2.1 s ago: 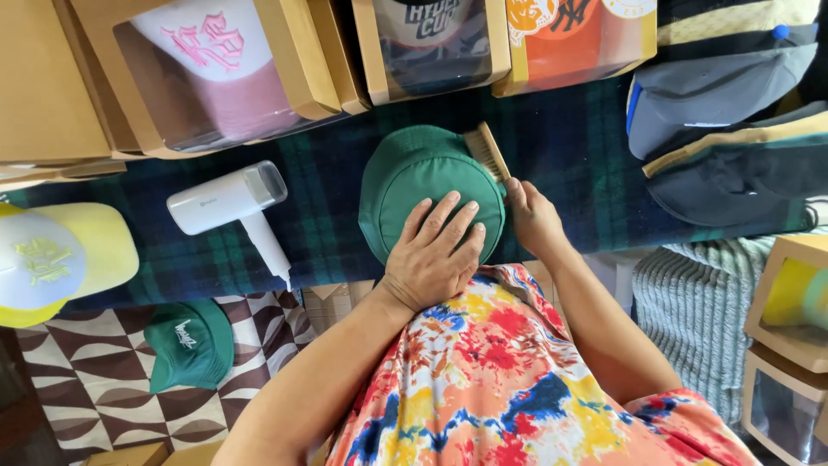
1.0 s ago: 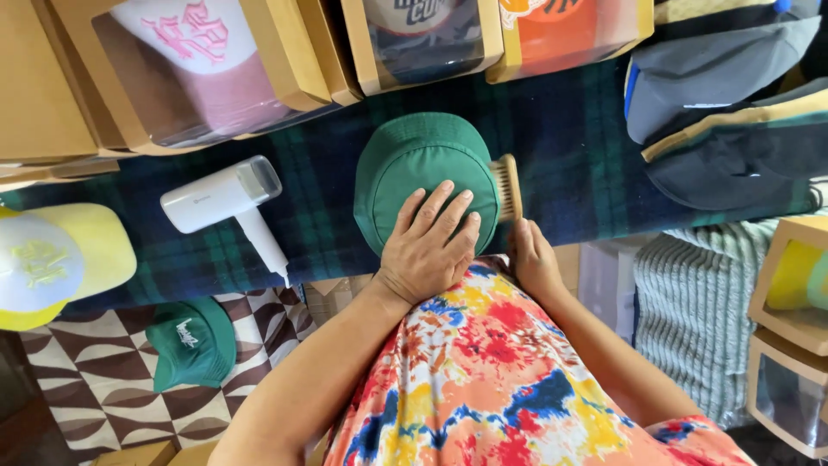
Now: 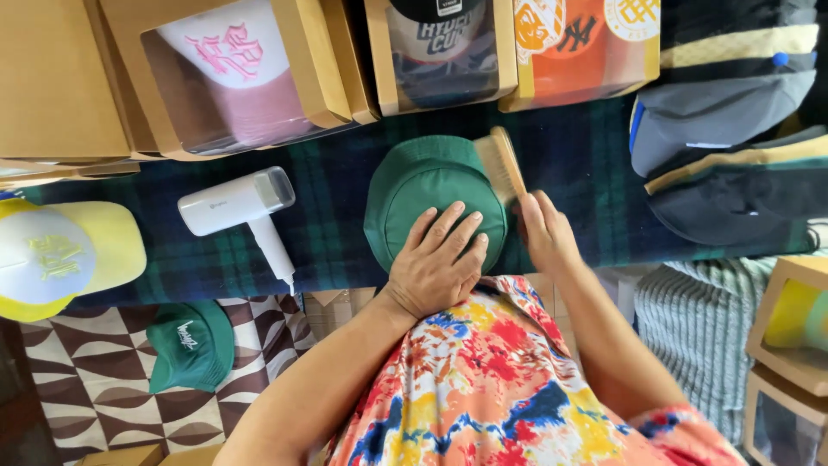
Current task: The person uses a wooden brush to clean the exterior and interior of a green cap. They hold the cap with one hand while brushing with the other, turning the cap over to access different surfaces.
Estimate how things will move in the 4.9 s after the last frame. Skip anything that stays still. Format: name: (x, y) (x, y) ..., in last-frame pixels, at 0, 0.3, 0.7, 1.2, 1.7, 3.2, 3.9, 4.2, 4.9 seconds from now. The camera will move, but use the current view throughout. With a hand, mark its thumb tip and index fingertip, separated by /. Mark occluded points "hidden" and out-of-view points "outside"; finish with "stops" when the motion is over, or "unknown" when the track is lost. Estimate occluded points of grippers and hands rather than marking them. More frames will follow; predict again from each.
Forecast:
green bucket hat with black lining: (435, 206) (436, 206) (429, 209) (418, 212) (433, 220) (427, 213) (428, 211) (434, 208) (443, 221)
wooden brush: (508, 173) (515, 144) (481, 144) (494, 169) (466, 154) (377, 250) (376, 221) (393, 184) (501, 154)
left hand: (480, 259)/(487, 239) (480, 260)/(486, 241) (482, 262)/(486, 241) (502, 232)/(487, 198) (437, 164)/(454, 144) (378, 265)/(367, 244) (373, 245)/(364, 222) (370, 219)/(370, 190) (468, 148)/(476, 149)
right hand: (527, 201)/(521, 220) (539, 163)/(530, 184) (509, 149)/(511, 180) (519, 201)/(519, 197) (419, 258)/(415, 237) (420, 249)/(415, 235) stops

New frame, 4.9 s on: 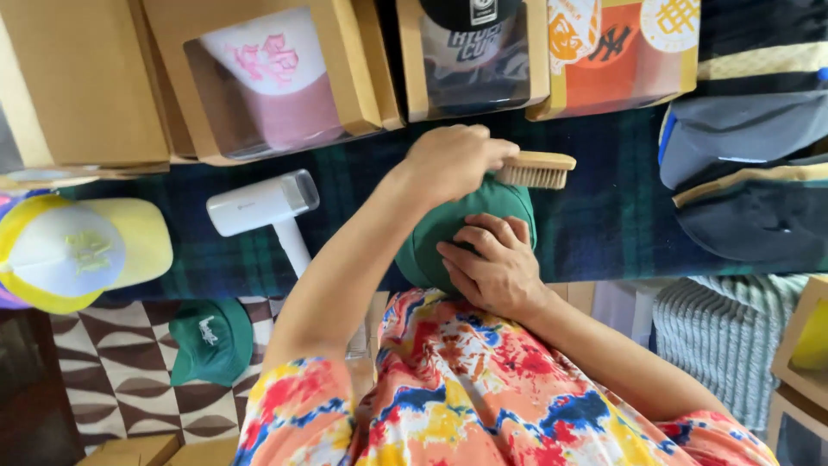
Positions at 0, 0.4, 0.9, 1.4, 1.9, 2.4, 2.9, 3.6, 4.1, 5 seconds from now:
wooden brush: (525, 164) (423, 151) (365, 221) (402, 259) (407, 279) (444, 304) (505, 286) (516, 312) (551, 265) (535, 196)
left hand: (492, 158)/(500, 159) (407, 162)/(409, 158) (378, 255)/(368, 231) (406, 286)/(394, 268) (432, 305)/(422, 294) (393, 262)/(415, 265) (415, 260)/(419, 255) (426, 268)/(436, 273) (407, 273)/(402, 273) (473, 271)/(477, 247)
right hand: (445, 259)/(442, 249) (450, 259)/(444, 249) (453, 247)/(452, 237) (450, 247)/(450, 239) (434, 324)/(429, 298) (464, 321)/(482, 311) (513, 297)/(541, 290) (521, 326)/(560, 318) (568, 286)/(576, 279) (549, 212)/(541, 228)

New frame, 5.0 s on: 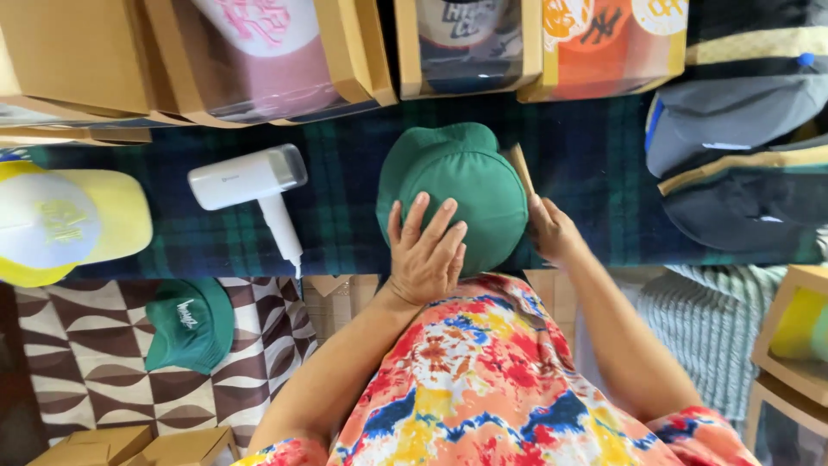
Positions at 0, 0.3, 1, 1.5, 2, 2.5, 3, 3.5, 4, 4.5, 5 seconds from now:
green bucket hat with black lining: (453, 198) (455, 196) (456, 201) (455, 203) (459, 193) (453, 199) (465, 194) (520, 177) (477, 235) (482, 252) (449, 224)
wooden brush: (524, 180) (511, 142) (555, 145) (405, 191) (517, 247) (563, 205) (540, 226) stops
left hand: (462, 246)/(466, 221) (464, 247)/(467, 224) (380, 191)/(393, 177) (390, 218)/(404, 229) (396, 231)/(397, 219) (369, 200)/(386, 202) (368, 201)/(362, 192) (348, 254)/(344, 254) (367, 228)/(369, 222) (395, 229)/(399, 243) (329, 190)/(372, 181)
right hand: (537, 196)/(529, 213) (532, 170)/(534, 191) (555, 186)/(562, 197) (476, 204)/(513, 198) (539, 253)/(564, 260) (561, 199)/(577, 184) (559, 190)/(562, 173) (651, 232)/(662, 198) (581, 190)/(552, 171) (602, 172)/(569, 186) (545, 252)/(524, 217)

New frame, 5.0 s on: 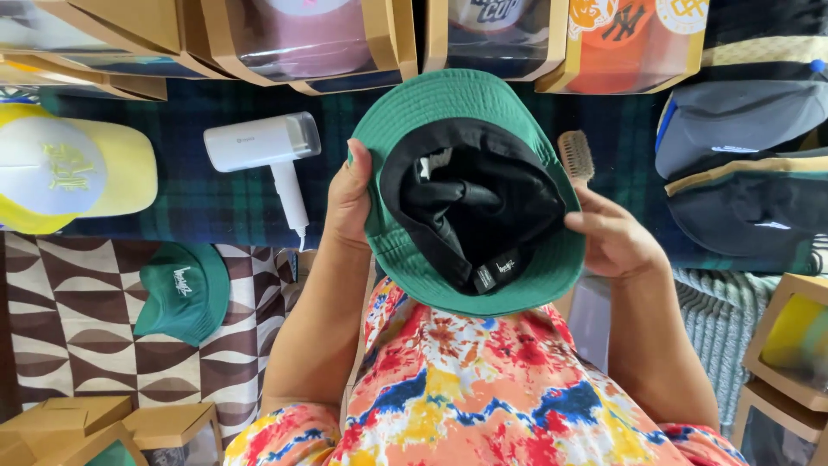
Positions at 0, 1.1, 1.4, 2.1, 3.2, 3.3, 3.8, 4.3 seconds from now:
green bucket hat with black lining: (468, 192) (503, 147) (515, 151) (526, 131) (523, 194) (522, 200) (492, 178) (473, 176)
left hand: (360, 134)/(403, 130) (421, 192)/(424, 178) (404, 176)/(419, 169) (483, 243)/(441, 154) (403, 185)/(379, 157) (405, 173)/(388, 155) (382, 184)/(377, 187) (442, 257)/(436, 244)
right hand: (562, 224)/(543, 189) (567, 223)/(553, 193) (574, 219)/(552, 196) (573, 214)/(553, 200) (590, 187)/(565, 182) (603, 175)/(577, 170) (610, 153)/(579, 151) (555, 172)/(547, 149)

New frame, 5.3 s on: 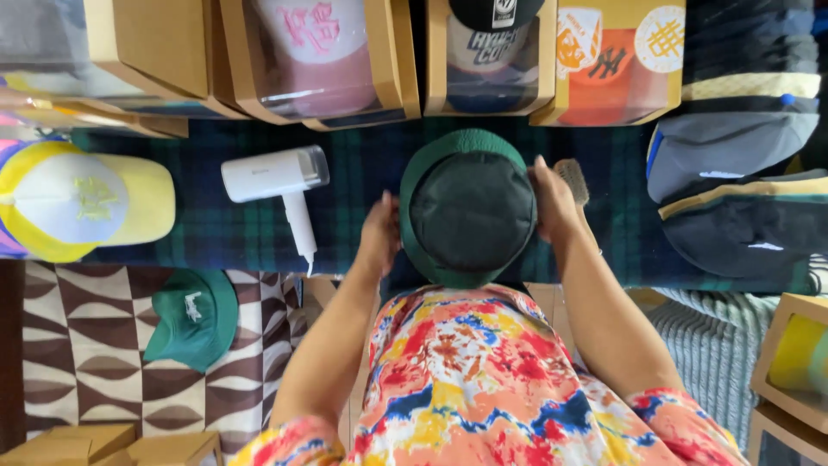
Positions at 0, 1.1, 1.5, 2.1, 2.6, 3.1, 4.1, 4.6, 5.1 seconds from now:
wooden brush: (576, 197) (576, 197) (576, 197) (600, 169) (566, 136) (428, 214) (416, 178) (499, 127) (489, 251)
left hand: (393, 198)/(402, 207) (403, 221)/(424, 235) (391, 190)/(411, 209) (431, 252)/(431, 248) (435, 265)/(436, 261) (439, 273)/(438, 266) (436, 266)/(436, 260) stops
right hand: (537, 159)/(523, 171) (531, 172)/(505, 187) (531, 190)/(514, 203) (594, 213)/(610, 202) (583, 198)/(595, 170) (489, 244)/(483, 214) (492, 213)/(499, 212) (541, 197)/(544, 180) (530, 269)/(539, 270)

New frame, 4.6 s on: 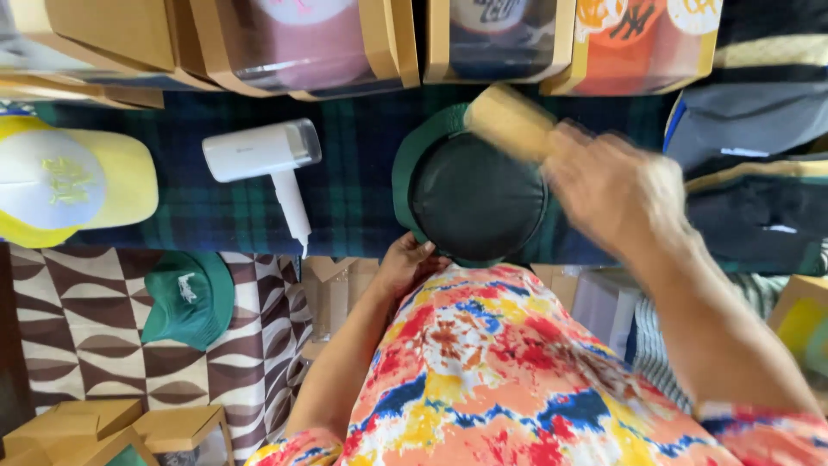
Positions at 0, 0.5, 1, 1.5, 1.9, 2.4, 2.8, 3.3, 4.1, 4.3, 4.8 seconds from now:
green bucket hat with black lining: (470, 185) (468, 177) (465, 177) (468, 181) (473, 177) (476, 162) (480, 158) (479, 154) (475, 158) stops
wooden brush: (524, 132) (488, 255) (556, 222) (495, 223) (513, 180) (539, 143) (541, 111) (536, 155) (502, 104) (511, 120) (558, 115)
left hand: (433, 242)/(433, 234) (431, 243)/(430, 236) (431, 241)/(430, 234) (430, 239)/(431, 235) (417, 234)/(407, 226) (520, 204)/(524, 190) (514, 205)/(520, 190) (513, 203)/(521, 189) (515, 205)/(519, 191) (512, 205)/(517, 189) (540, 197)/(520, 156)
right hand: (553, 180)/(556, 160) (535, 251)/(544, 252) (564, 246)/(573, 247) (544, 220)/(557, 229) (551, 181)/(566, 184) (562, 158)/(556, 176) (562, 134)/(560, 152) (556, 175)/(549, 197) (537, 110)/(532, 130) (529, 133)/(536, 132) (554, 159)/(568, 157)

